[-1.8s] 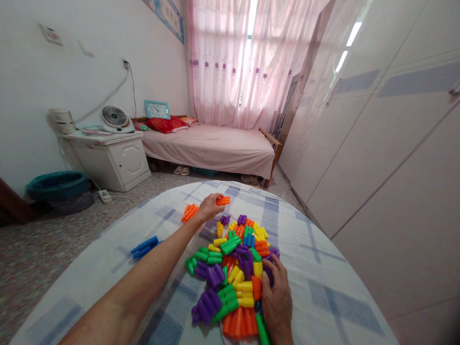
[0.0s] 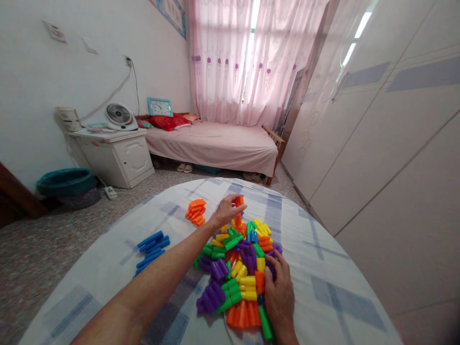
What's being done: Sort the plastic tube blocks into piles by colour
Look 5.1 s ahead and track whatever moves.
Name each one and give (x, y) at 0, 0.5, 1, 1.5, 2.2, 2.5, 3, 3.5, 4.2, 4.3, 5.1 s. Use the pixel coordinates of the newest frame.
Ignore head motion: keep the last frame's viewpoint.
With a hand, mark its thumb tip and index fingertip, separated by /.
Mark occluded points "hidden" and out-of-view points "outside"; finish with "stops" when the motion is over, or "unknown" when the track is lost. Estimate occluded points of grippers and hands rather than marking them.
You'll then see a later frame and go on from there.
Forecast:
long orange tube block: (239, 208) (191, 197) (187, 205) (182, 217) stops
heap of mixed-colour tube blocks: (239, 270) (239, 270) (239, 270) (239, 270) (230, 274) (228, 279) (227, 275) (232, 268) (230, 265) (230, 271) (230, 271)
left hand: (244, 206)/(244, 197) (196, 198)/(195, 192) (193, 201)/(190, 199) (209, 254)/(210, 243) (211, 259)/(218, 245) (217, 268)/(226, 256) (196, 244)/(207, 236) (198, 246)/(208, 238) stops
right hand: (269, 269)/(265, 258) (268, 268)/(266, 257) (268, 269)/(265, 257) (269, 267)/(265, 257) (255, 265)/(254, 251) (244, 257)/(239, 246) unknown

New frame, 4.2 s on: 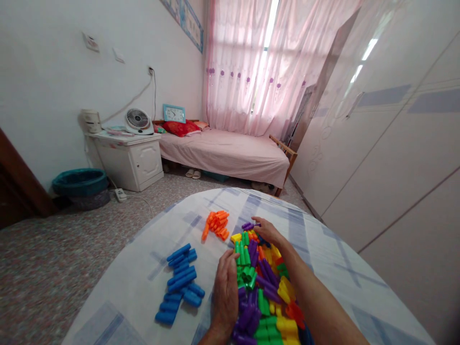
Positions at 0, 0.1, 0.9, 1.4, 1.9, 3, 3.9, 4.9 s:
heap of mixed-colour tube blocks: (262, 287) (262, 299) stops
purple tube block: (249, 226) (250, 226) (250, 225) (317, 255) (322, 320) outside stops
purple tube block: hidden hidden hidden (268, 286) (268, 286) (272, 284) (334, 336) outside
purple tube block: hidden hidden hidden (295, 281) (295, 281) (295, 281) (295, 281) (302, 290)
right hand: (255, 228)/(250, 219) (254, 229)/(250, 220) (253, 229)/(248, 224) (311, 257)/(306, 248) (317, 325)/(309, 306) (268, 288)/(263, 270) (316, 326)/(305, 301) (303, 298)/(295, 285)

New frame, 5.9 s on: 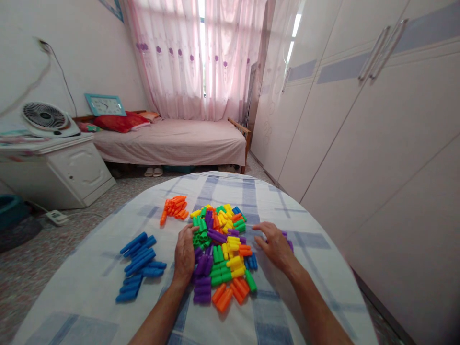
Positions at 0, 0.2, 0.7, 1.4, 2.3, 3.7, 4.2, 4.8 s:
purple tube block: (236, 235) (239, 236) (251, 226) (273, 231) (276, 238) stops
purple tube block: (217, 237) (217, 237) (217, 237) (217, 237) (288, 221) (290, 237) stops
purple tube block: (205, 265) (205, 265) (205, 265) (205, 265) (205, 265) (232, 252) (292, 248) (291, 250)
right hand: (258, 237)/(252, 231) (247, 242)/(242, 236) (262, 232)/(259, 228) (267, 227)/(264, 223) (287, 224)/(289, 222) (236, 249)/(234, 244) (297, 245)/(294, 241) (258, 240)/(255, 234)

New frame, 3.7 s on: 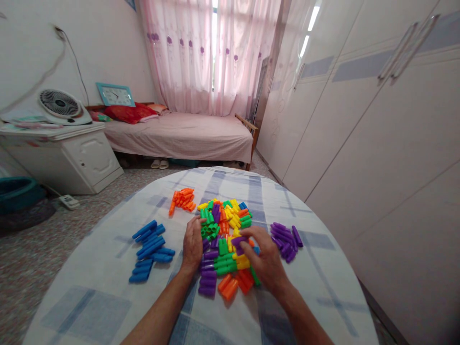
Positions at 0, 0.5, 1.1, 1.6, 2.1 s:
purple tube block: (240, 244) (297, 246) stops
right hand: (244, 242)/(241, 237) (302, 243)/(298, 239) (264, 235)/(261, 230) (221, 220)/(209, 208) (221, 222)/(217, 219)

